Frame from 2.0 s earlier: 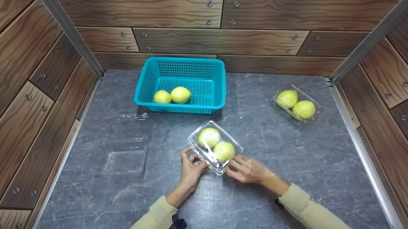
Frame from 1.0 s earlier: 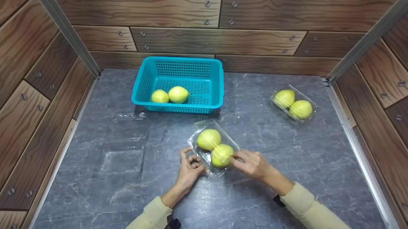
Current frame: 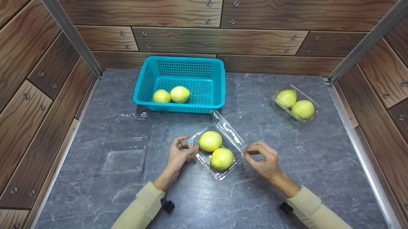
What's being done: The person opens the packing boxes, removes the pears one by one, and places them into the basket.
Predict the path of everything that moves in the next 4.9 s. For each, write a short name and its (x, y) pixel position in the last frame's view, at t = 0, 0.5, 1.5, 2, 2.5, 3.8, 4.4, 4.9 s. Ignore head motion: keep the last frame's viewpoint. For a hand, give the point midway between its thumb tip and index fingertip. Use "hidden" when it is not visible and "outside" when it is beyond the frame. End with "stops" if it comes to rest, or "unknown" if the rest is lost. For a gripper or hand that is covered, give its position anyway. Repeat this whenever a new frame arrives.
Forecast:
clear plastic clamshell box: (217, 148) (219, 147) (219, 147) (221, 149) (222, 151) (218, 156) (213, 156) (211, 154)
yellow-green pear: (222, 159) (222, 159) (222, 159) (226, 163) (228, 166) (228, 174) (222, 173) (220, 170)
yellow-green pear: (210, 141) (210, 141) (210, 141) (210, 146) (209, 152) (205, 166) (201, 166) (199, 163)
left hand: (200, 144) (202, 136) (206, 134) (206, 140) (206, 148) (200, 167) (195, 168) (194, 165)
right hand: (250, 153) (253, 152) (255, 150) (258, 146) (258, 141) (248, 135) (241, 133) (238, 132)

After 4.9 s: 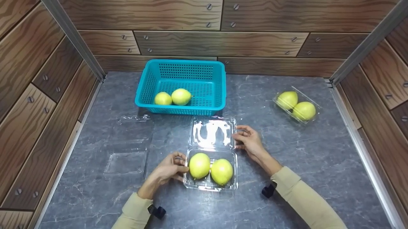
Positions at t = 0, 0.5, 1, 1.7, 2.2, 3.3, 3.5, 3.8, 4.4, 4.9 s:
left hand: (195, 167) (194, 165) (194, 165) (194, 165) (194, 165) (204, 157) (213, 160) (222, 166) (229, 172) (232, 175)
right hand: (239, 134) (237, 135) (239, 139) (240, 155) (239, 159) stops

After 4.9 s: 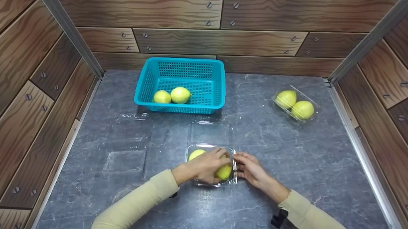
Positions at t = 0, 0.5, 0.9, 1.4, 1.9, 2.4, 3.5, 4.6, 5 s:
yellow-green pear: (222, 170) (222, 169) (222, 168) (222, 153) (210, 124) (193, 102) (183, 95) (179, 97) (179, 96)
left hand: (231, 174) (232, 174) (232, 172) (231, 159) (220, 130) (205, 108) (195, 99) (191, 100) (190, 97)

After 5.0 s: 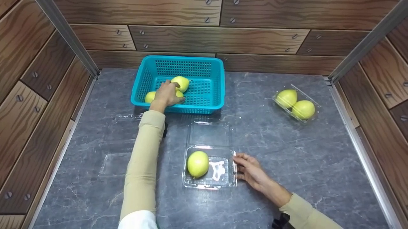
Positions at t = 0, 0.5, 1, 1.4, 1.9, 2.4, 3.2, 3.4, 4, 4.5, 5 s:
yellow-green pear: (198, 163) (198, 163) (198, 163) (198, 163) (198, 163) (199, 165) (200, 166) (201, 166) (202, 166) (205, 162) (206, 139)
left hand: (189, 97) (194, 94) (204, 114) (196, 135) (204, 154) (211, 167) (211, 173) (212, 174) (213, 174) (215, 170) (217, 147)

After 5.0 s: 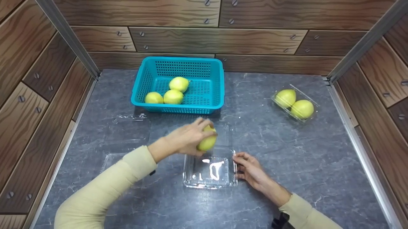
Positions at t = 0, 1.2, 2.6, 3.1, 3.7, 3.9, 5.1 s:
yellow-green pear: (206, 139) (192, 93) (190, 94) stops
left hand: (216, 147) (204, 98) (203, 97) (204, 100) (204, 93) (206, 90) (221, 155)

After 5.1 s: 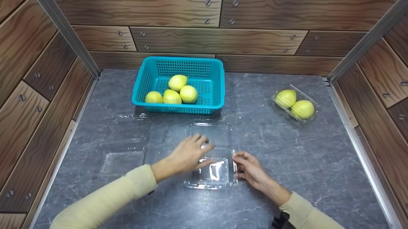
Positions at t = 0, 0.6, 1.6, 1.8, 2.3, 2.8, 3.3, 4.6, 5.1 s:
clear plastic clamshell box: (210, 156) (210, 157) (207, 158) (205, 158) (196, 157) (186, 154) (179, 152) (172, 148) (172, 148)
left hand: (221, 155) (206, 181) (200, 190) (198, 189) (189, 188) (179, 185) (171, 182) (179, 164) (192, 134)
right hand: (238, 159) (238, 159) (235, 160) (232, 159) (223, 159) (214, 155) (207, 153) (213, 151) (235, 144)

